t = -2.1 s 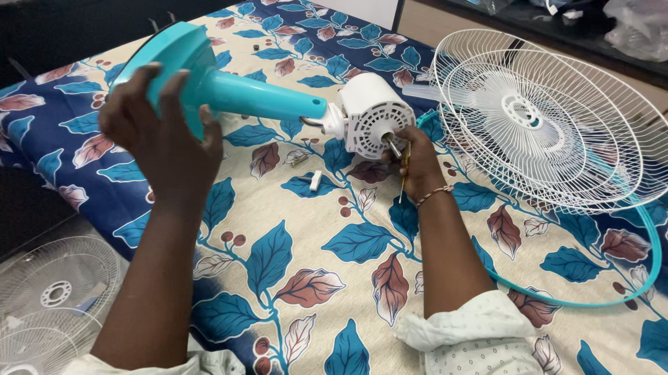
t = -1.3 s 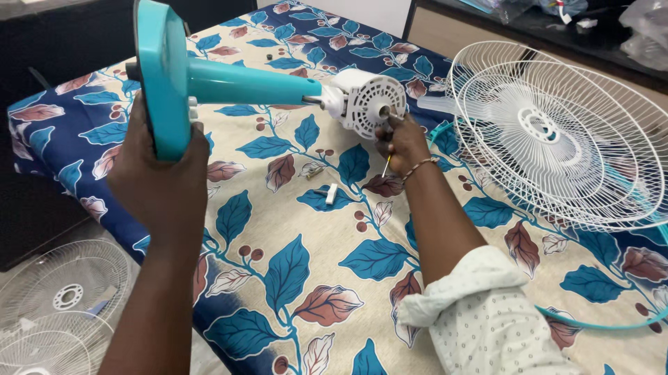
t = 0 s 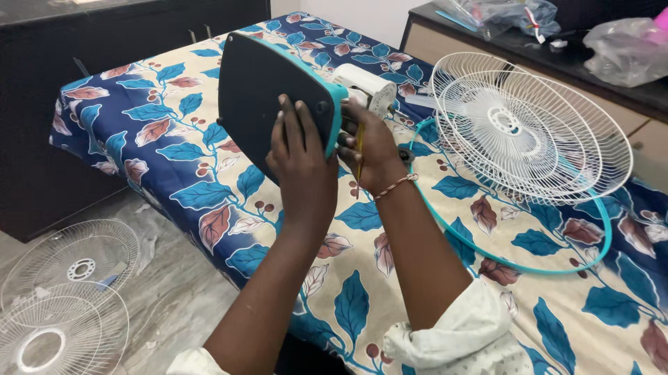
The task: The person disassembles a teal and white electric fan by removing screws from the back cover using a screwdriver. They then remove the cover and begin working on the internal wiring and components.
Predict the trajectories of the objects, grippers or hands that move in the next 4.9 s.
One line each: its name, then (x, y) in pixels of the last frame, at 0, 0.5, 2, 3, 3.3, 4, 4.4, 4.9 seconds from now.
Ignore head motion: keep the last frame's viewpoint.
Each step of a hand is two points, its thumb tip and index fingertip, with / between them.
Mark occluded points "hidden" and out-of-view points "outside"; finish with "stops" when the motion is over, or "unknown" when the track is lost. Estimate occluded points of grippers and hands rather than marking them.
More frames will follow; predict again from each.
teal and white table fan with black base plate: (292, 104) (326, 123) (362, 136) (335, 106) (330, 104) (327, 109) (323, 112) (322, 114)
yellow-handled screwdriver: (359, 154) (406, 132) (420, 169) (401, 191) (394, 186) (361, 207) (357, 199) (360, 198)
small silver screw: hidden (354, 193) (394, 186) (366, 174) (361, 173) (355, 174) stops
left hand: (330, 152)/(299, 107) (325, 172)/(311, 150) (308, 169)/(298, 165) (351, 152)/(338, 146) (341, 151)/(335, 146) (337, 148)/(342, 148) (333, 149)/(341, 145) (333, 148)/(338, 152)
right hand: (352, 98)/(339, 108) (368, 121)/(375, 117) (404, 155)/(404, 168) (416, 150)/(386, 151) (421, 152)/(388, 162) (372, 216)/(365, 203) (364, 198)/(351, 210) (365, 204)/(350, 205)

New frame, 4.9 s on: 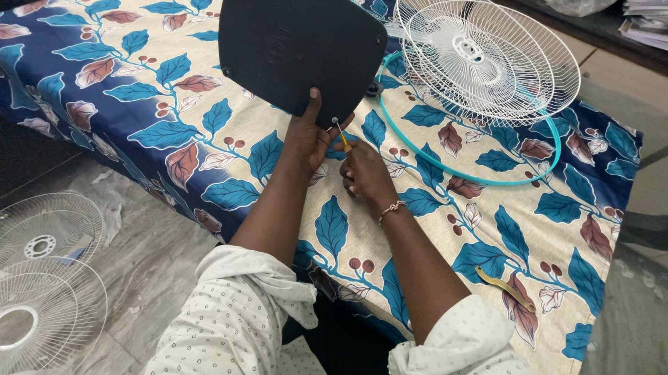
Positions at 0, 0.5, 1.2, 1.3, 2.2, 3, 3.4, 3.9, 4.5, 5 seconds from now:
yellow-handled screwdriver: (345, 143) (343, 145) (336, 134) (334, 135) (340, 154) (333, 154) (346, 158) (343, 149) (341, 151) (338, 140)
left hand: (316, 90)/(319, 97) (315, 90)/(320, 93) (316, 86)/(322, 95) (316, 86)/(319, 95) (313, 90)/(320, 95) (318, 86)/(332, 105) (317, 89)/(323, 93) (314, 89)/(320, 92) (318, 88)/(324, 100) (314, 89)/(314, 99)
right hand: (352, 148)/(335, 151) (349, 149)/(332, 151) (335, 139)/(328, 133) (329, 140)/(324, 136) (342, 145)/(332, 146) (332, 142)/(317, 136) (333, 135)/(323, 133) (346, 137)/(335, 135) (340, 137)/(334, 137) (337, 141)/(331, 142)

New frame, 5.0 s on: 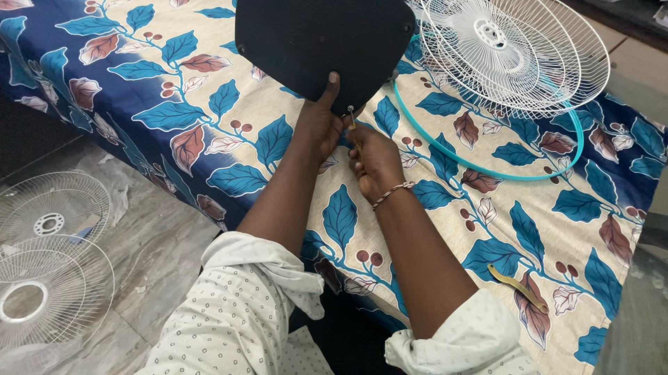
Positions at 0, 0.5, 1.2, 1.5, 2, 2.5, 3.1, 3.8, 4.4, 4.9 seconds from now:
yellow-handled screwdriver: (354, 128) (362, 143) (351, 144) (347, 145) (359, 148) (358, 148) (365, 132) (358, 131) (360, 129) (362, 124)
right hand: (353, 129)/(347, 130) (350, 119)/(347, 121) (345, 125)/(336, 125) (350, 130)/(336, 122) (342, 123)/(350, 129) (355, 103)/(350, 120) (353, 106)/(352, 115) (354, 106)/(351, 118) (353, 105)/(350, 118) (349, 102)/(354, 116)

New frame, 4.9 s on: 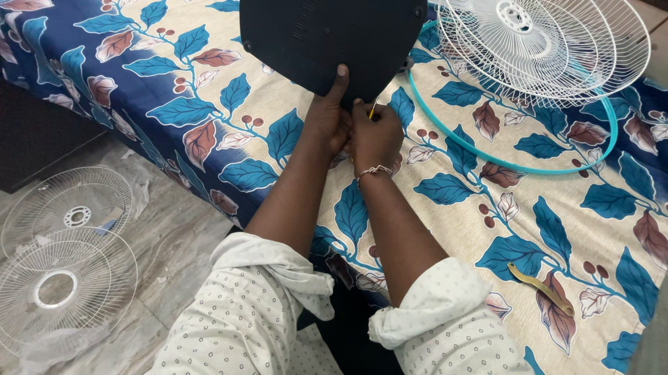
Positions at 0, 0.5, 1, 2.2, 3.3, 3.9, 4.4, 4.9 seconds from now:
teal and white table fan with black base plate: (331, 34) (331, 33) (331, 35) (328, 32) (329, 32) (332, 39) (339, 37) (365, 29)
yellow-handled screwdriver: (369, 119) (370, 118) (370, 119) (379, 122) (382, 122) (427, 111) (448, 115) (423, 114)
small silver screw: hidden hidden hidden (360, 106) (366, 104) (408, 113) (403, 118) hidden
left hand: (339, 67)/(346, 72) (340, 67)/(344, 70) (340, 68)/(346, 73) (338, 65)/(346, 75) (338, 64)/(344, 74) (347, 67)/(351, 67) (352, 70)/(352, 74) (374, 79)/(370, 83)
right hand: (356, 96)/(362, 111) (360, 99)/(359, 117) (356, 100)/(358, 119) (361, 105)/(368, 110) (356, 106)/(372, 102) (404, 117)/(410, 108) (428, 103)/(429, 98) (407, 83)/(407, 77)

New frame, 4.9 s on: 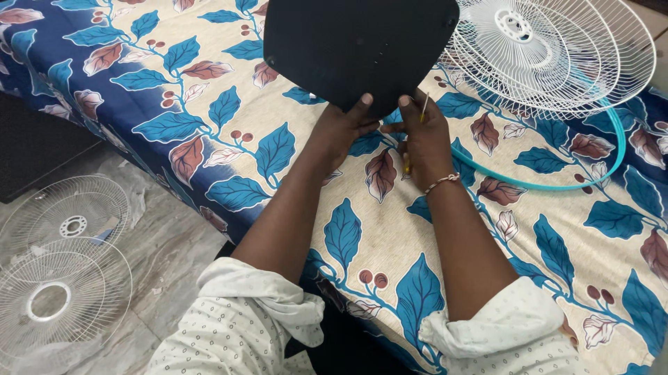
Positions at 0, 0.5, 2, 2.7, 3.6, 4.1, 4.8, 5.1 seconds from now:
teal and white table fan with black base plate: (358, 42) (374, 43) (369, 68) stops
yellow-handled screwdriver: (419, 127) (423, 126) (343, 116) (319, 148) (316, 145) (308, 160) (305, 133) (311, 139)
left hand: (368, 92)/(365, 95) (364, 93)/(350, 83) (295, 84)/(311, 75) stops
right hand: (401, 97)/(401, 89) (404, 101)/(406, 99) (334, 129)/(339, 101) (326, 152)/(312, 134) (324, 146)/(320, 148) (315, 158)/(302, 153) (303, 156)/(307, 129) (299, 159)/(308, 140)

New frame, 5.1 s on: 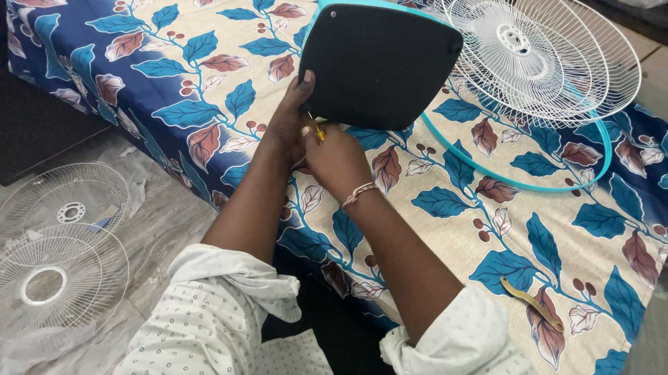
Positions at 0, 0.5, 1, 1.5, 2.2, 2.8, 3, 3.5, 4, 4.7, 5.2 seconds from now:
yellow-handled screwdriver: (317, 130) (320, 142) (316, 136) (314, 129) (324, 143) (323, 145) (318, 144) (325, 143) (321, 148) (327, 148) (323, 152)
left hand: (307, 72)/(320, 67) (302, 77)/(322, 76) (303, 78)/(325, 77) (301, 79)/(324, 79) (300, 78)/(320, 78) (302, 80)/(324, 80) (301, 77)/(323, 75) (301, 79)/(321, 79) (308, 74)/(320, 85) (301, 78)/(322, 83) (305, 74)/(318, 72)
right hand: (305, 149)/(314, 131) (313, 125)/(307, 130) (307, 134)/(316, 149) (309, 136)/(304, 138) (320, 129)/(319, 134) (312, 122)/(306, 134) (316, 129)/(311, 133) (318, 122)/(309, 123) (319, 126)/(305, 130) (322, 128)/(308, 124) (307, 131)/(303, 122)

